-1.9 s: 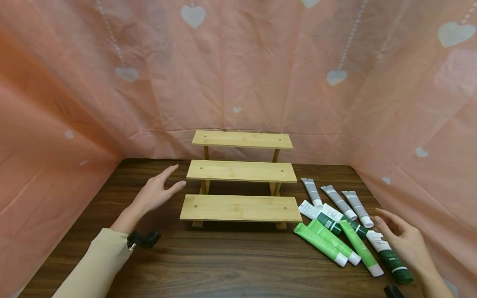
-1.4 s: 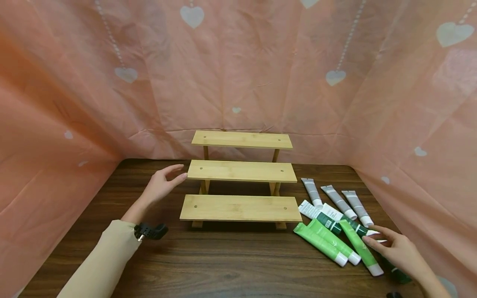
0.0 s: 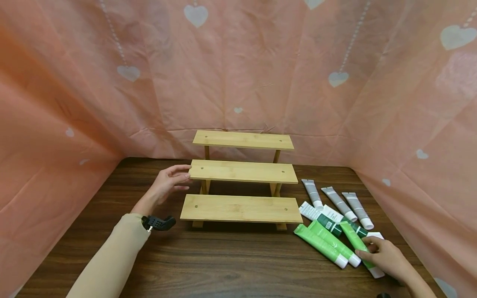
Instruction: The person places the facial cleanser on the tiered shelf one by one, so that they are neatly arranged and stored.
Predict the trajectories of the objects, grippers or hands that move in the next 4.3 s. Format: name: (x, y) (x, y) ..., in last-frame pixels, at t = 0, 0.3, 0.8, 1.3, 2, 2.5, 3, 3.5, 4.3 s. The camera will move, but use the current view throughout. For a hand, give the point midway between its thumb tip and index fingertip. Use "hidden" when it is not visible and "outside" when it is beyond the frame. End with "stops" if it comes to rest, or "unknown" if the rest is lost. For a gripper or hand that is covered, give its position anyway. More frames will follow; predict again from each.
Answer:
light green cleanser tube: (361, 248) (366, 243) (368, 224) (348, 213) (331, 203) (314, 195) (300, 192) (288, 184) (268, 169)
right hand: (362, 246) (368, 239) (369, 222) (350, 211) (333, 203) (317, 197) (302, 192) (291, 185) (271, 171)

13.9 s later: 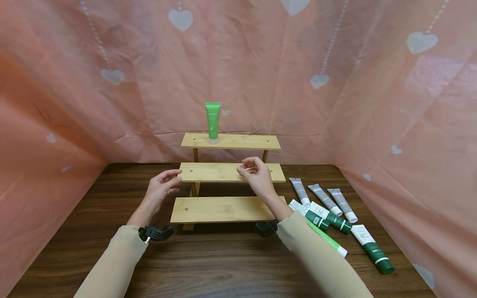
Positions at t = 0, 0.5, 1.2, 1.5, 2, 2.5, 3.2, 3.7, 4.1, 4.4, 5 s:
right hand: (244, 166) (250, 172) (262, 181) (267, 185) (282, 193) (301, 201) (312, 219) (310, 234) (307, 240) stops

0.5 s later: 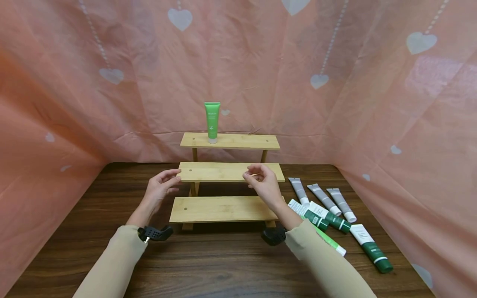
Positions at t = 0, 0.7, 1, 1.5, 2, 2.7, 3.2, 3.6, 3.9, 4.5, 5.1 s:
right hand: (249, 172) (261, 181) (267, 185) (281, 193) (300, 201) (311, 219) (309, 234) (306, 239) (306, 242) (306, 239) (309, 228)

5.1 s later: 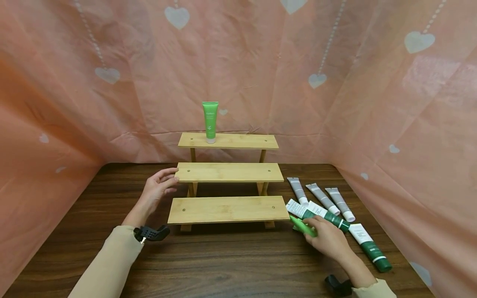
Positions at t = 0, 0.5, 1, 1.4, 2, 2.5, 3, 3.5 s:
light green cleanser tube: (308, 231) (309, 220) (309, 214) (309, 205) (307, 194) (296, 184) (284, 174) (274, 166)
right hand: (308, 228) (312, 218) (313, 211) (314, 203) (313, 193) (303, 181) (291, 173) (281, 164)

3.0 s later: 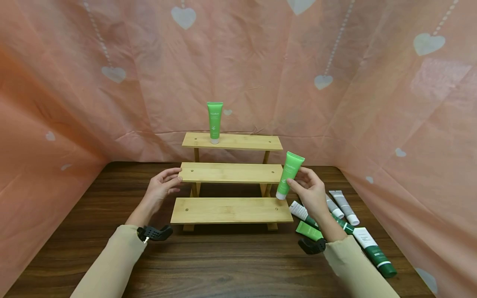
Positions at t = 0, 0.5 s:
light green cleanser tube: (288, 175) (278, 167)
right hand: (295, 174) (285, 165)

